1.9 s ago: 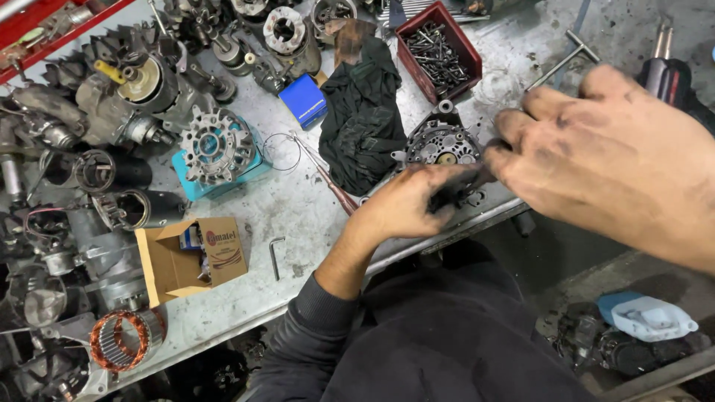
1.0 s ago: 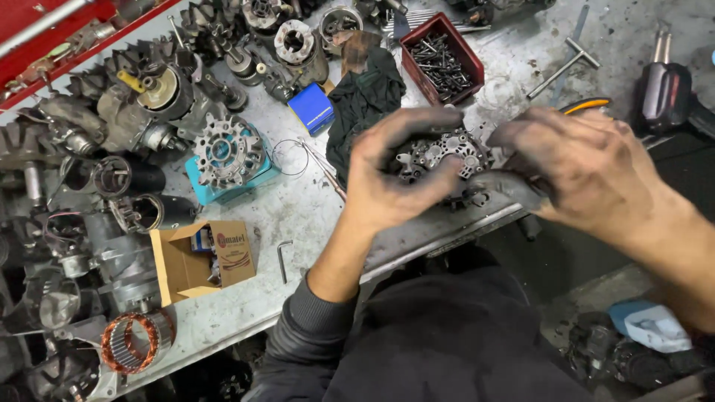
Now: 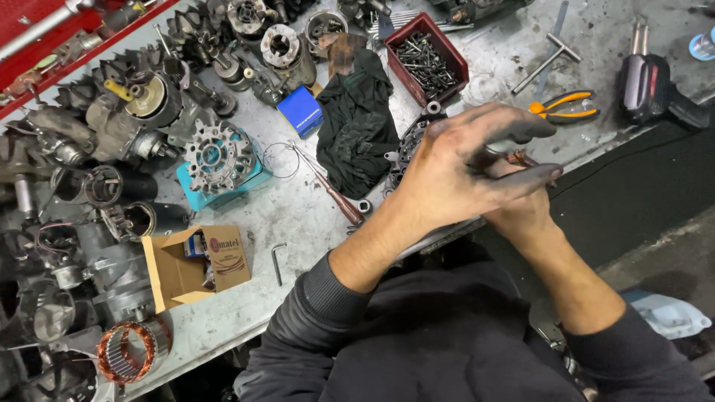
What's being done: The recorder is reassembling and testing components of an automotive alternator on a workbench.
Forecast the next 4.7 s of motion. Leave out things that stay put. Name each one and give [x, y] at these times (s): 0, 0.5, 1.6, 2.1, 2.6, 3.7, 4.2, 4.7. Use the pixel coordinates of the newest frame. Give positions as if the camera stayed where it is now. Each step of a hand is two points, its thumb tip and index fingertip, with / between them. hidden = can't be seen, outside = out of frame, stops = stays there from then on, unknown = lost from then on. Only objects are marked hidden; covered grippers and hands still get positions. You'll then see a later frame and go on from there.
alternator with black regulator: [413, 147] [413, 147] [413, 147] [413, 147] [413, 147] [418, 144] [429, 160] [427, 166]
brown-handled screwdriver: [492, 159] [501, 148] [501, 143] [508, 156] [506, 147] [476, 169] [476, 173] [461, 175]
left hand: [548, 179]/[544, 127] [545, 167]/[542, 108] [546, 168]/[538, 114] [559, 184]/[550, 113] [553, 176]/[539, 109] [478, 202]/[478, 159] [452, 197]/[470, 138] [438, 216]/[455, 131]
right hand: [467, 202]/[466, 171] [473, 210]/[475, 174] [479, 205]/[480, 173] [484, 186]/[483, 166] [481, 206]/[482, 179] [534, 151]/[529, 126] [533, 149]/[504, 127] [519, 196]/[462, 180]

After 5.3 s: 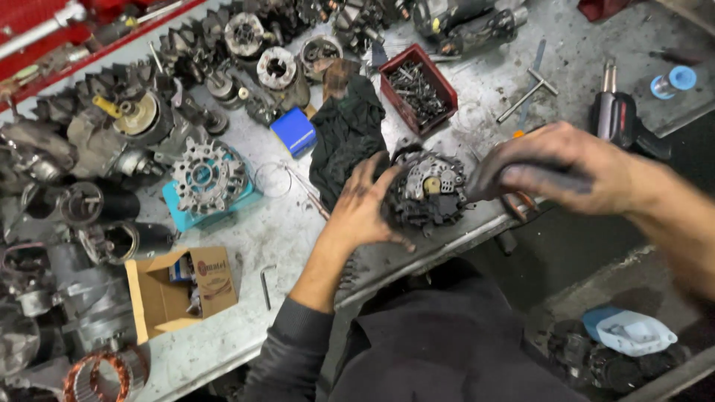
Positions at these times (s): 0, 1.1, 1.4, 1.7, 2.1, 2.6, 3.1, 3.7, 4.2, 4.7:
alternator with black regulator: [429, 188] [430, 196] [428, 196] [432, 197] [433, 199] [437, 198] [432, 188] [435, 202] [423, 191] [423, 191]
brown-handled screwdriver: [478, 192] [466, 206] [456, 214] [457, 216] [461, 206] [455, 207] [478, 196] [489, 198] [616, 112] [539, 127]
left hand: [407, 250]/[400, 163] [412, 246]/[421, 161] [414, 246]/[420, 162] [416, 248]/[421, 162] [415, 249]/[424, 164] [428, 249]/[420, 162] [453, 243]/[397, 169] [444, 242]/[415, 162] [398, 120]/[381, 103] [427, 90]/[426, 88]
right hand: [504, 188]/[489, 183] [560, 183]/[544, 206] [509, 188]/[506, 210] [505, 190]/[502, 208] [488, 150]/[488, 185] [494, 206]/[491, 228] [546, 175]/[506, 188] [540, 162]/[519, 188] outside/[695, 75] [587, 99]/[591, 102]

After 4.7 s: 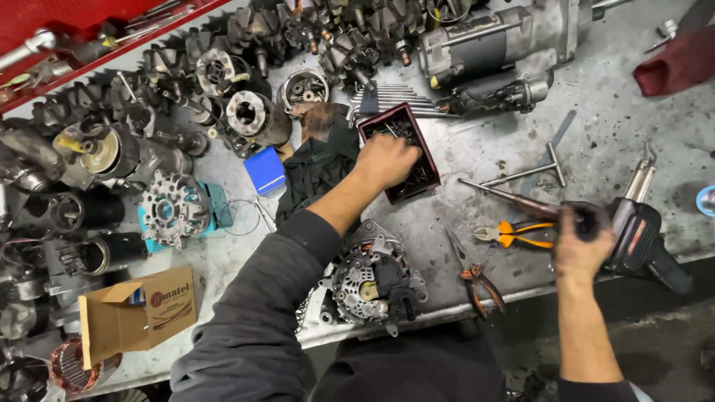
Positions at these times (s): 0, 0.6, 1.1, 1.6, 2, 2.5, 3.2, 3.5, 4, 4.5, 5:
brown-handled screwdriver: [527, 204] [517, 204] [517, 187] stops
left hand: [405, 160]/[406, 156] [400, 163]/[404, 154] [397, 155]/[401, 139] [386, 147]/[400, 126] [384, 164]/[391, 138] [385, 149]/[374, 100] [371, 136]/[380, 123] [372, 134]/[380, 121] [383, 151]/[392, 131] [391, 166]/[397, 141] [395, 169]/[404, 137]
right hand: [572, 207]/[577, 209] [529, 231]/[539, 221] [525, 274]/[532, 265] [522, 284]/[529, 277] [517, 288]/[524, 279] [492, 271]/[499, 260] [405, 179]/[413, 163] [404, 177]/[406, 154] [417, 189]/[412, 161] [424, 177]/[415, 139] [423, 190]/[423, 159]

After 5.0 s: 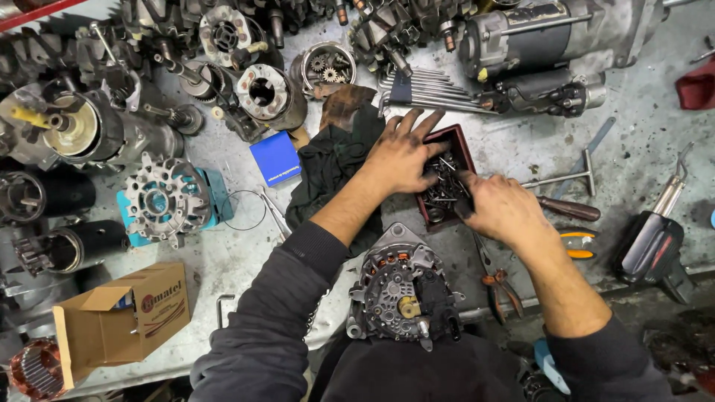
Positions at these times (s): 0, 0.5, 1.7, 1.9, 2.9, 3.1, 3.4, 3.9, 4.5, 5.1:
red bin of screws: [444, 176] [444, 176] [444, 176] [444, 176] [444, 176] [444, 176] [444, 176] [444, 176] [431, 172] [427, 171]
left hand: [431, 182]/[444, 147] [428, 182]/[434, 150] [434, 182]/[439, 146] [439, 181]/[441, 137] [427, 162]/[430, 133] [415, 150]/[433, 140] [429, 142]/[428, 140] [402, 136]/[416, 117] [376, 164]/[397, 138] [372, 170]/[394, 136]
right hand: [464, 210]/[465, 175] [464, 216]/[467, 187] [480, 232]/[482, 208] [481, 232]/[483, 210] [489, 234]/[492, 213] [487, 236]/[492, 215] [488, 239]/[496, 217] [495, 243]/[501, 222] [432, 185]/[406, 160] [443, 185]/[432, 166]

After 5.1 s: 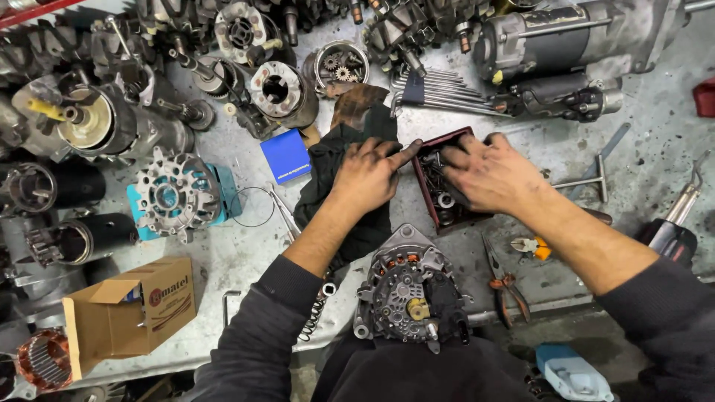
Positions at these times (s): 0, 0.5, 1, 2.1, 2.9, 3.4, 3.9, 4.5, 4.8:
red bin of screws: [449, 181] [449, 181] [449, 181] [449, 181] [448, 182] [456, 179] [464, 189] [450, 197] [452, 192]
needle-nose pliers with worn orange handles: [502, 281] [502, 281] [502, 281] [502, 281] [502, 281] [502, 281] [509, 289] [517, 214] [509, 203]
left hand: [393, 177]/[418, 143] [393, 176]/[418, 139] [392, 175]/[416, 139] [390, 176]/[419, 139] [462, 225]/[465, 161] [450, 219]/[475, 166] [454, 217]/[497, 150] [420, 234]/[430, 160] [425, 227]/[446, 157]
right hand: [466, 194]/[455, 174] [476, 210]/[446, 170] [456, 190]/[435, 158] [457, 220]/[444, 173] [540, 246]/[551, 220] [525, 270]/[539, 244] [507, 321]/[533, 287] [531, 263]/[527, 218] [527, 230]/[517, 205]

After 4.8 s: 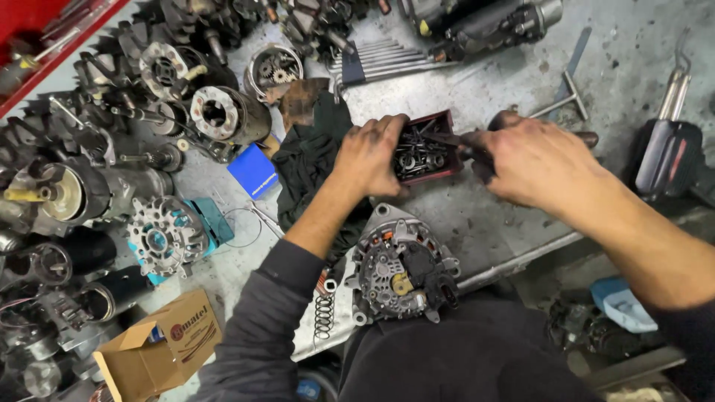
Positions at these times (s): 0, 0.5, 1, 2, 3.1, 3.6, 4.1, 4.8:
red bin of screws: [418, 150] [423, 125] [424, 133] stops
needle-nose pliers with worn orange handles: [467, 143] [447, 129] [454, 140] [464, 150] [471, 110] [472, 107] stops
left hand: [400, 191]/[398, 116] [421, 178]/[379, 108] [419, 182]/[384, 114] [412, 186]/[386, 117] [411, 190]/[388, 115] stops
right hand: [486, 164]/[474, 142] [480, 161]/[455, 119] [471, 170]/[467, 147] [482, 181]/[463, 140] [499, 150]/[470, 103] [503, 137]/[477, 100] [495, 137]/[469, 102] [510, 139]/[469, 105]

